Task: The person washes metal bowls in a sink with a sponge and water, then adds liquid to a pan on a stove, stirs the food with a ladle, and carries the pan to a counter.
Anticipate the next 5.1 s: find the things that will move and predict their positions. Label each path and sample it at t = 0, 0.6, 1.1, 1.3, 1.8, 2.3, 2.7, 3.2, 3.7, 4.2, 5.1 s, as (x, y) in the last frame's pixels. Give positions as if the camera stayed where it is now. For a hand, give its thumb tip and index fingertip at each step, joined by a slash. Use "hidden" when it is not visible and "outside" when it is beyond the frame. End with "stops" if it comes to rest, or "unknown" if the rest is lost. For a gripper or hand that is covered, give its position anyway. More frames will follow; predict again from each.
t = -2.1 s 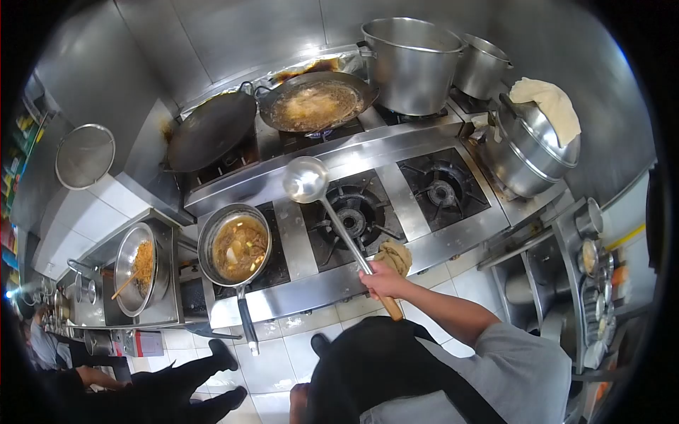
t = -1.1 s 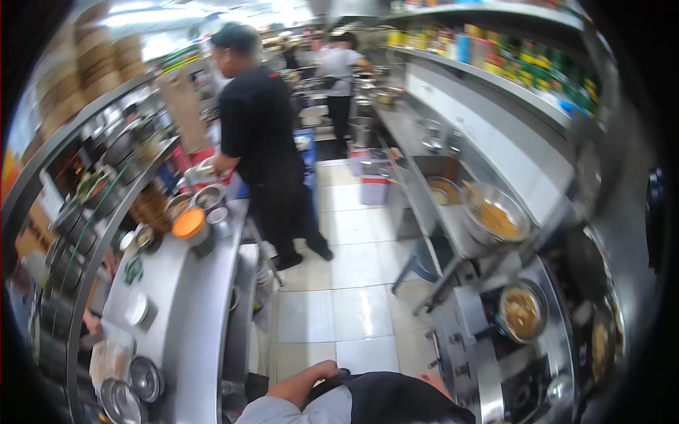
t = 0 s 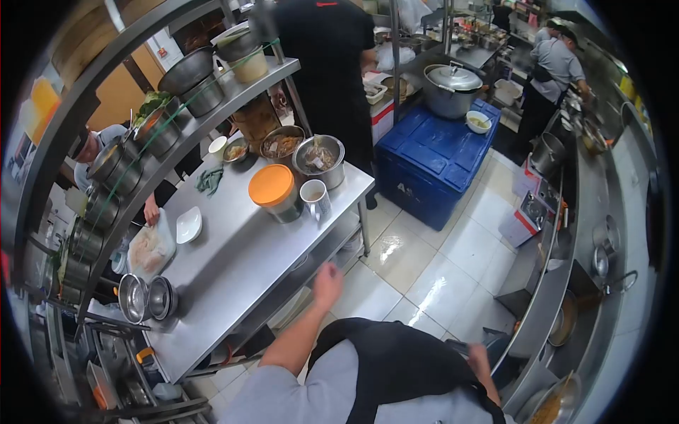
white mug with blue leaf pattern: (315, 197) (322, 197) (402, 175) (447, 188) (489, 177) (476, 178) (464, 180) (384, 219) (324, 212) (312, 198) (297, 197)
left hand: (338, 269)/(334, 268) (323, 208)/(326, 220) (378, 192)/(378, 202) (407, 212)/(401, 212) (465, 265)/(418, 247) (412, 279)/(411, 245) (406, 268)/(380, 249) (368, 241)/(372, 251) (324, 225)/(328, 232) (314, 209)/(317, 216) (389, 284)/(388, 288)
right hand: (464, 356)/(468, 348) (458, 352)/(461, 352) (475, 298)/(474, 300) (464, 312)/(463, 315) (465, 329)/(464, 332) (464, 326)/(463, 329) (467, 323)/(467, 325) (465, 328)/(465, 330) (471, 312)/(470, 317) (473, 308)/(473, 313) (477, 314)/(475, 321)

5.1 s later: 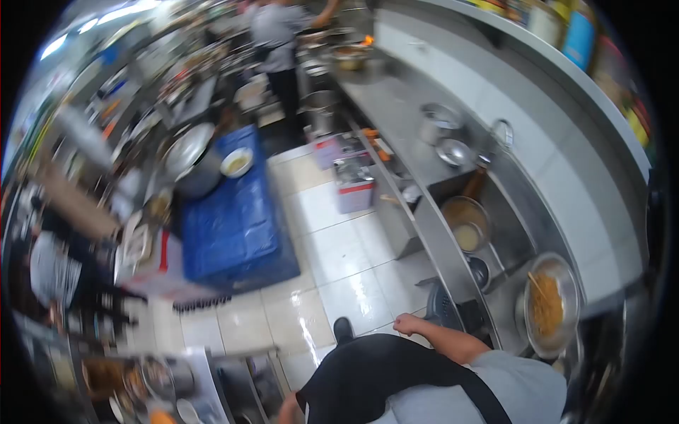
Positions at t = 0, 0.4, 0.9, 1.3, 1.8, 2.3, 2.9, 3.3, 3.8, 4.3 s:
small steel bowl: (467, 236) (467, 236) (467, 236) (463, 243) (467, 195) (472, 211) (480, 230) (505, 211) (499, 208) (502, 205)
blue and green sponge: hidden (441, 125) (441, 125) (441, 125) (441, 125) (441, 116) (486, 244) (504, 235) (503, 206) (510, 202)
left hand: (309, 387)/(314, 388) (284, 306)/(284, 311) (392, 220)/(392, 223) (450, 197)/(451, 194) (464, 205)/(465, 207) (460, 212)/(462, 205) (470, 232)/(465, 231) (500, 202)/(506, 196) (495, 196)/(503, 196) (497, 193)/(507, 190)
right hand: (395, 326)/(400, 330) (438, 249)/(435, 252) (471, 251)/(473, 260) (475, 238)/(476, 240) (452, 120)/(451, 118) (443, 117)/(445, 115) (491, 239)/(485, 239) (510, 232)/(511, 230) (497, 217)/(498, 215) (500, 208)/(502, 204)

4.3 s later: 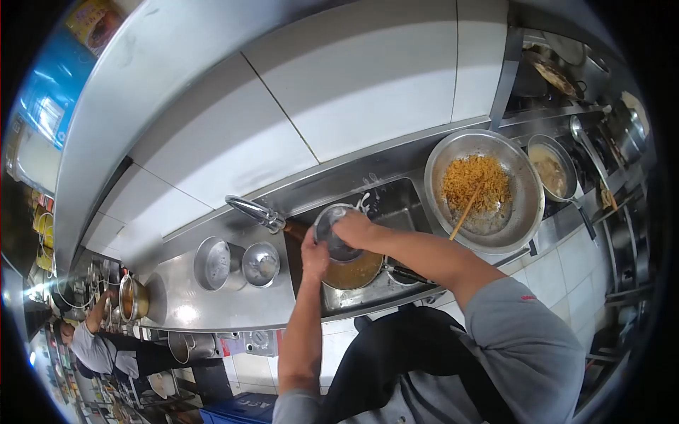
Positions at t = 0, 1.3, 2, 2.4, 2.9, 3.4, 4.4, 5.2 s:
small steel bowl: (339, 232) (331, 227) (282, 307) (257, 310) stops
steel bowl: (403, 271) (403, 271) (403, 271) (403, 271) (398, 247) (349, 252) (324, 242) (342, 244)
blue and green sponge: (337, 217) (323, 225) (370, 242) (379, 227) (415, 257) (359, 220) hidden (331, 207)
left hand: (323, 240)/(322, 221) (326, 231)/(328, 222) (266, 310)/(261, 305) (345, 262)/(339, 252) (403, 240)/(402, 233) (326, 259)/(319, 234) (332, 233)/(340, 227) (338, 237)/(340, 228)
right hand: (344, 238)/(339, 231) (318, 229)/(319, 211) (363, 233)/(354, 242) (374, 212)/(365, 219) (414, 244)/(401, 250) (350, 245)/(343, 232) (326, 220)/(318, 219) (323, 223)/(323, 209)

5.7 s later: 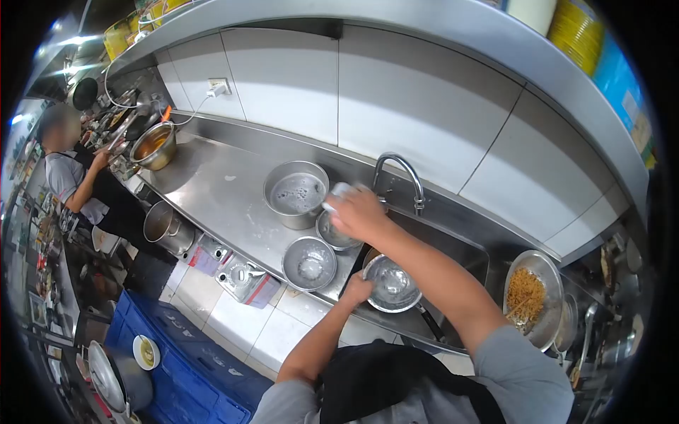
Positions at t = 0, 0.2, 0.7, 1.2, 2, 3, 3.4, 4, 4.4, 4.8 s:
steel bowl: (390, 283) (388, 286) (400, 279) (425, 248) (415, 235) (411, 264) (429, 254) (426, 240) (408, 263) (395, 254)
blue and green sponge: (339, 195) (301, 197) stops
left hand: (373, 283)/(375, 273) (368, 283)/(372, 275) (379, 267)/(381, 257) (423, 243)/(424, 238) (393, 245)/(391, 234) (391, 268)/(390, 268) (405, 250)/(407, 238) (409, 234)/(409, 226) (387, 255)/(387, 239) (311, 255)/(307, 239)
right hand: (335, 217)/(333, 202) (347, 182)/(352, 185) (403, 217)/(398, 227) (413, 224)/(409, 229) (418, 252)/(415, 248) (432, 262)/(436, 253) (412, 244)/(409, 245) (425, 247)/(425, 246) (417, 249)/(420, 241) (412, 248)/(415, 245)

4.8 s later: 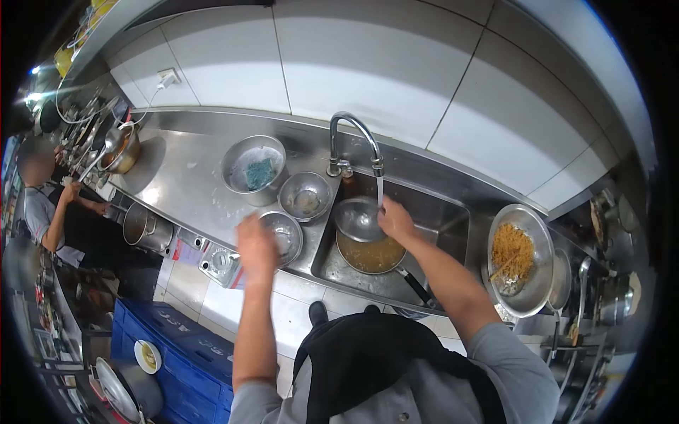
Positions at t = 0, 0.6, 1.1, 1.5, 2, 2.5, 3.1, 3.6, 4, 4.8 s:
small steel bowl: (279, 238) (375, 219) (372, 204) (370, 231) (378, 221) (393, 218) (391, 225) (396, 217) (366, 245) (429, 253)
steel bowl: (361, 219) (428, 235) (428, 248) (431, 253) (431, 250) (437, 258) (434, 260) (430, 256) (383, 228) (433, 250)
left hand: (272, 231)/(265, 216) (358, 226)/(354, 220) (377, 216)/(379, 221) (362, 242)/(364, 241) (376, 234)/(378, 236) (386, 215)/(385, 216) (382, 211)/(387, 214) (380, 208)/(387, 193) (349, 242)/(363, 231) (406, 242)/(412, 224)
right hand: (381, 211)/(384, 207) (444, 232)/(447, 235) (445, 247)/(448, 249) (447, 251)/(450, 254) (447, 252)/(451, 256) (453, 259)/(457, 264) (451, 261)/(453, 264) (445, 259)/(447, 264) (393, 220)/(393, 219) (431, 250)/(435, 247)

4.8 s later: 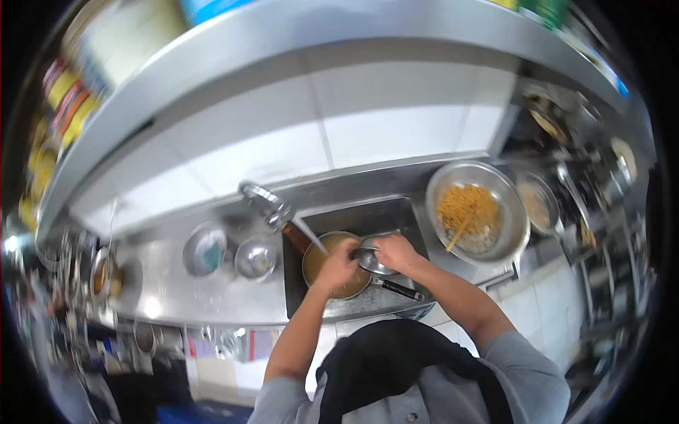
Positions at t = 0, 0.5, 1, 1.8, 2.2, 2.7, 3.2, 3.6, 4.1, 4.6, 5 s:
long metal ladle with wooden handle: (575, 196) (575, 196) (575, 196) (575, 196) (575, 196) (575, 196) (575, 196) (575, 196) (574, 197) (582, 196) (559, 197)
small steel bowl: (372, 258) (357, 302) (427, 371) outside hidden hidden hidden hidden hidden hidden hidden
steel bowl: (375, 253) (360, 302) (429, 372) outside hidden hidden hidden hidden hidden hidden hidden
left hand: (350, 258)/(347, 240) (280, 199)/(282, 201) (364, 303)/(371, 305) (447, 365)/(445, 363) (503, 352)/(500, 350) (526, 336)/(523, 335) (564, 335)/(559, 336) (523, 334)/(515, 338) (535, 321)/(532, 320) (547, 310)/(544, 313) (534, 319)/(531, 321)
right hand: (374, 254)/(377, 249) (358, 291)/(359, 286) (441, 387)/(442, 389) outside unknown

